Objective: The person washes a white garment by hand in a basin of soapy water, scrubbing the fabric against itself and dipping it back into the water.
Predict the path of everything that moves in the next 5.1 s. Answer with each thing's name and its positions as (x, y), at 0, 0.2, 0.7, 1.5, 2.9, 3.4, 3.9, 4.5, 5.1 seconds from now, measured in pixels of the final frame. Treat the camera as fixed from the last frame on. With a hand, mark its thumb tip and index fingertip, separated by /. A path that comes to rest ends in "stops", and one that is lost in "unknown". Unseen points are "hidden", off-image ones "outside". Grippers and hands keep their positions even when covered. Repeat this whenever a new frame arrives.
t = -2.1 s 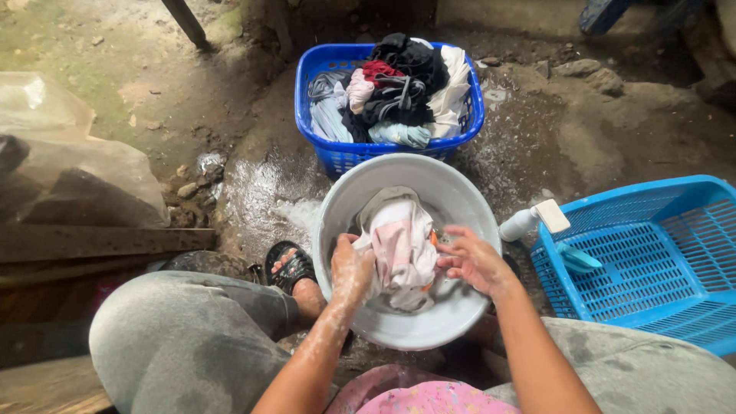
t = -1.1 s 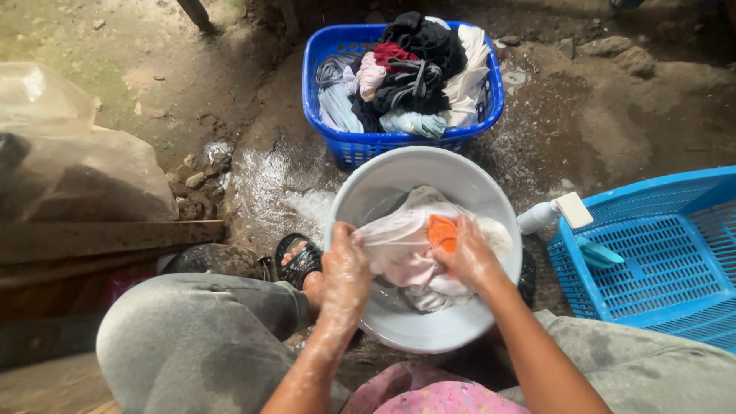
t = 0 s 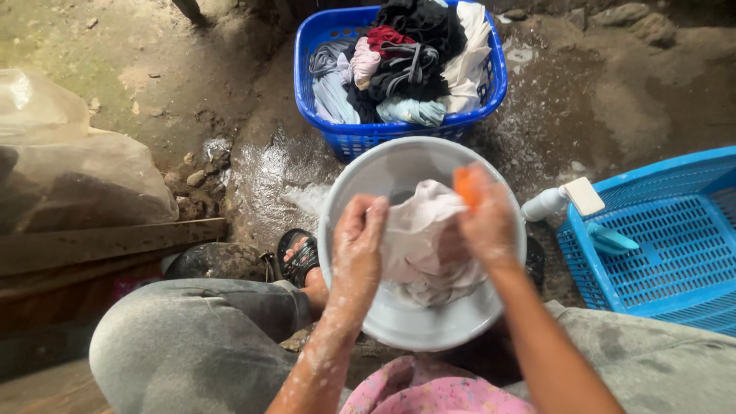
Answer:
white garment with pink print: (423, 241) (439, 249) (408, 248) (398, 245) (433, 268) (416, 215) (415, 234) (421, 246) (401, 249)
orange scrub brush: (466, 186) (516, 195) (418, 204) (432, 205) (491, 194) (457, 230) (546, 190) (562, 200) (343, 212)
left hand: (381, 209)/(384, 220) (384, 250)/(364, 238) (362, 224)/(365, 223) (323, 218)/(342, 228) (446, 242)/(441, 218) (415, 139)/(438, 154) (326, 213)/(340, 200) (337, 223)/(350, 214) (314, 210)/(319, 209)
right hand: (470, 209)/(481, 163) (508, 219)/(527, 170) (413, 231)/(416, 208) (430, 217)/(431, 201) (448, 206)/(457, 173) (434, 237)/(445, 213) (514, 202)/(513, 179) (525, 221)/(522, 189) (355, 217)/(363, 189)

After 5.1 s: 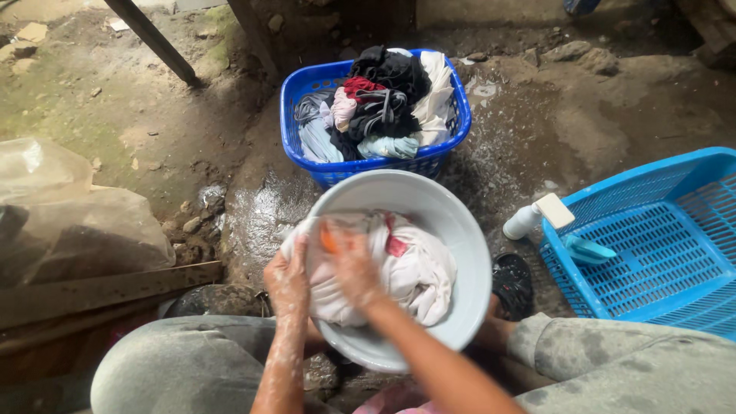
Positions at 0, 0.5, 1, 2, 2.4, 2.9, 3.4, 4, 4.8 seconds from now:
white garment with pink print: (385, 270) (384, 269) (385, 223) (389, 239) (392, 261) (408, 271) (398, 269) (411, 264) (380, 272)
orange scrub brush: (329, 239) (434, 204) (436, 248) stops
left hand: (302, 239)/(307, 239) (320, 238)/(328, 234) (279, 269)/(299, 116) (371, 216)/(396, 224) (377, 213)/(381, 216) (365, 216)/(382, 216) (370, 225)/(376, 224) (413, 253)/(408, 234) (394, 230)/(420, 245)
right hand: (341, 244)/(347, 218) (428, 220)/(430, 194) (479, 197)/(454, 191) (369, 228)/(381, 202) (381, 271)/(390, 238) (353, 251)/(368, 261) (409, 235)/(409, 205) (401, 253)/(392, 237) (392, 254)/(376, 245)

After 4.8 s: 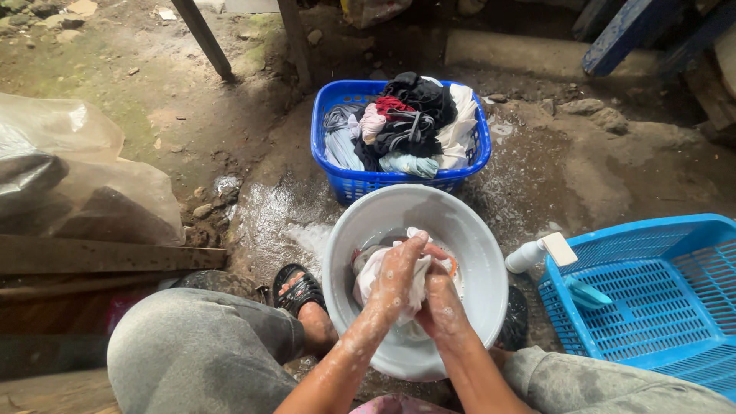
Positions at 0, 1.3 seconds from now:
left hand: (421, 237)/(441, 256) (409, 228)/(415, 215)

